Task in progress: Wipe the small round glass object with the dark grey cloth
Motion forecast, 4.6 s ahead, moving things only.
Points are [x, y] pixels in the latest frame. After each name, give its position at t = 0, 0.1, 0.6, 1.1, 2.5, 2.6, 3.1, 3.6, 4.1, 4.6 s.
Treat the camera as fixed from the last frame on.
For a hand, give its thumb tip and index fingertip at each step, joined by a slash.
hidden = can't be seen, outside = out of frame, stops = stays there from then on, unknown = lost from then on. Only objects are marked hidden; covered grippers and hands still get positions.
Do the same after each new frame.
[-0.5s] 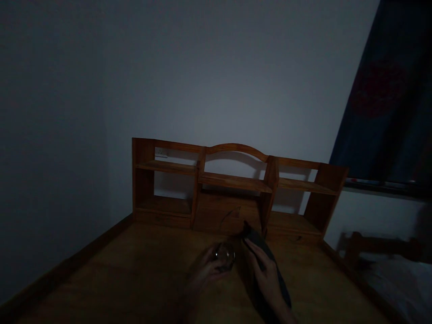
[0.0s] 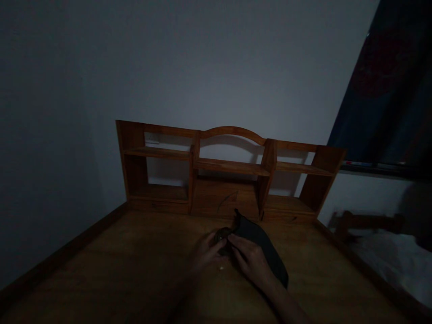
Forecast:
dark grey cloth with yellow underside: [261, 248] [260, 249] [259, 251] [261, 250] [254, 256] [255, 257] [251, 259] stops
right hand: [236, 251]/[227, 239] [236, 255]/[224, 242] [235, 256]/[221, 244] [241, 247]/[233, 239] [231, 258]/[223, 248] [235, 254]/[223, 246] stops

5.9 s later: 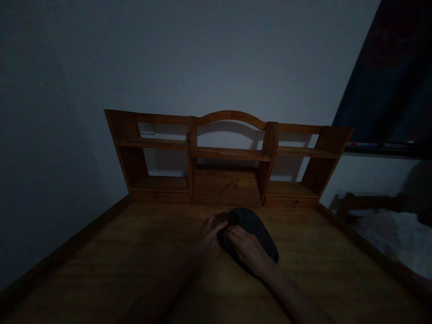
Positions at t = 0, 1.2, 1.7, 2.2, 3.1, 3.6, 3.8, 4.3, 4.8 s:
small round glass object: [224, 221] [224, 228] [225, 229] stops
dark grey cloth with yellow underside: [249, 240] [250, 243] [251, 245] [248, 255] [247, 251] [245, 243] stops
left hand: [226, 222]/[223, 217] [224, 219]/[227, 221] [221, 214]/[228, 224] unknown
right hand: [235, 243]/[220, 235] [232, 244]/[225, 239] [234, 242]/[230, 238] [231, 240]/[230, 233] [238, 240]/[233, 238] [239, 239]/[228, 235] [239, 239]/[226, 232] [239, 238]/[226, 234] [239, 239]/[231, 239]

